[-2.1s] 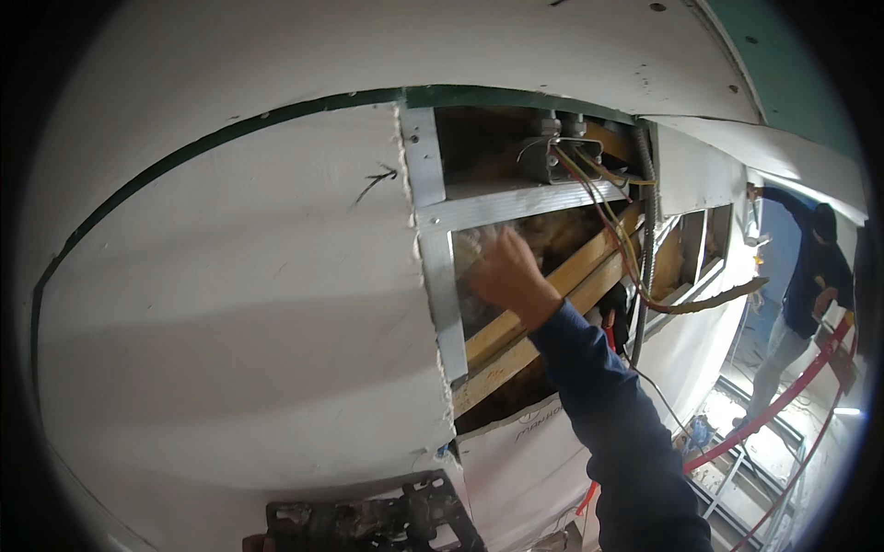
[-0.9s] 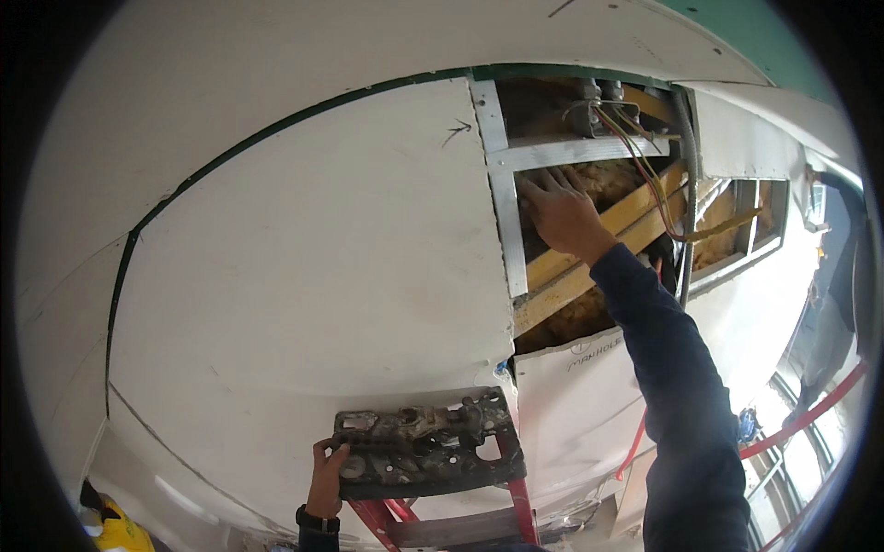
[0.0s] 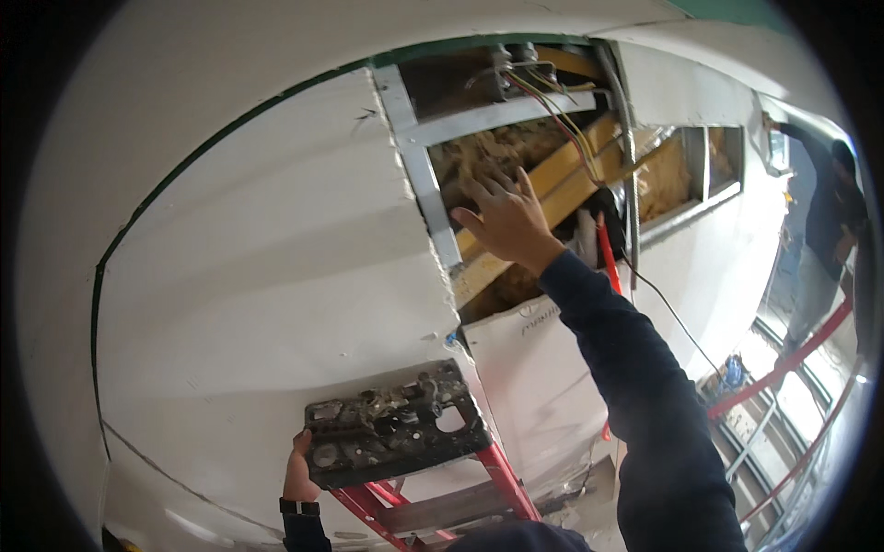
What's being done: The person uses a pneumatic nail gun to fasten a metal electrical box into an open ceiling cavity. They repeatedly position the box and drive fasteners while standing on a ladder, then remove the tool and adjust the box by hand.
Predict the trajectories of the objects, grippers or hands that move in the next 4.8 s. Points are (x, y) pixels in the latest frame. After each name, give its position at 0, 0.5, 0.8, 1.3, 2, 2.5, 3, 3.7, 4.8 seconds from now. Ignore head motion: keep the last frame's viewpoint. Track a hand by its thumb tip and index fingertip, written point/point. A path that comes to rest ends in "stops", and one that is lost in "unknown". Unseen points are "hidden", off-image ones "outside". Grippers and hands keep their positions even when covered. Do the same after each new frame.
left hand: (304, 429)/(319, 423) (301, 433)/(319, 423) (296, 435)/(315, 426) (293, 445)/(312, 431) (291, 447)/(310, 432) (293, 449)/(312, 436) (314, 463)/(310, 449) (303, 461)/(309, 449) (289, 467)/(278, 446)
right hand: (461, 216)/(468, 177) (472, 417)/(473, 393) (468, 462)/(481, 422) (473, 474)/(486, 433) (473, 475)/(484, 432) (563, 313)/(579, 285) (556, 256)/(599, 231) (603, 239)/(602, 236) (600, 230)/(602, 203)

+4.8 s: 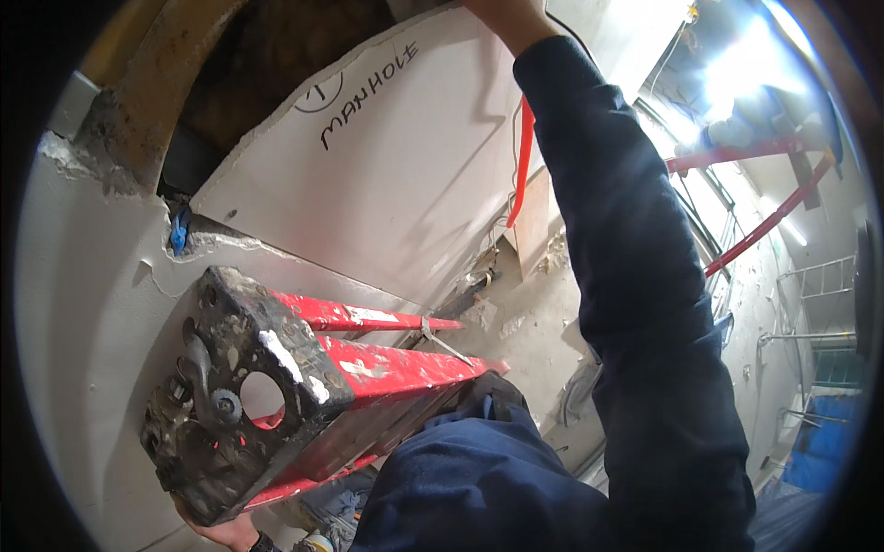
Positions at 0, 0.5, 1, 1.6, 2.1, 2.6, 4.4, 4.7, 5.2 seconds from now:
dark metal nail gun: (191, 391) (191, 391) (191, 391) (201, 415) (215, 413) (223, 418) (420, 461) (506, 435) (559, 391)
left hand: (198, 492)/(175, 473) (201, 493)/(181, 480) (187, 490)/(187, 463) (192, 480)/(181, 467) (231, 459)/(183, 438) (225, 462)/(187, 460) (465, 527)/(361, 446) (332, 515)/(258, 465) (263, 460)/(216, 412)
right hand: outside outside outside (253, 415)/(179, 352) (257, 405)/(193, 363) (274, 428)/(200, 359) (407, 492)/(359, 424) (525, 469)/(441, 391) (578, 408)/(518, 376)

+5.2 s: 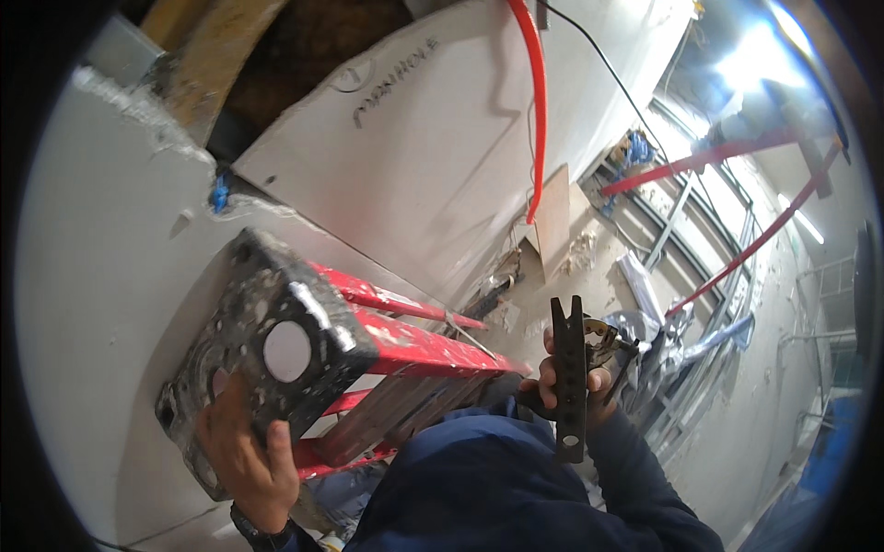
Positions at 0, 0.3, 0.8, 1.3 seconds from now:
dark metal nail gun: (579, 366) (593, 358) (615, 320) (620, 322)
left hand: (280, 424)/(237, 376) (261, 433)/(222, 385) (255, 439)/(218, 390) (275, 432)/(196, 381)
right hand: (598, 383)/(538, 353) (618, 378)/(551, 358) (653, 339)/(578, 301) (649, 329)/(585, 294)

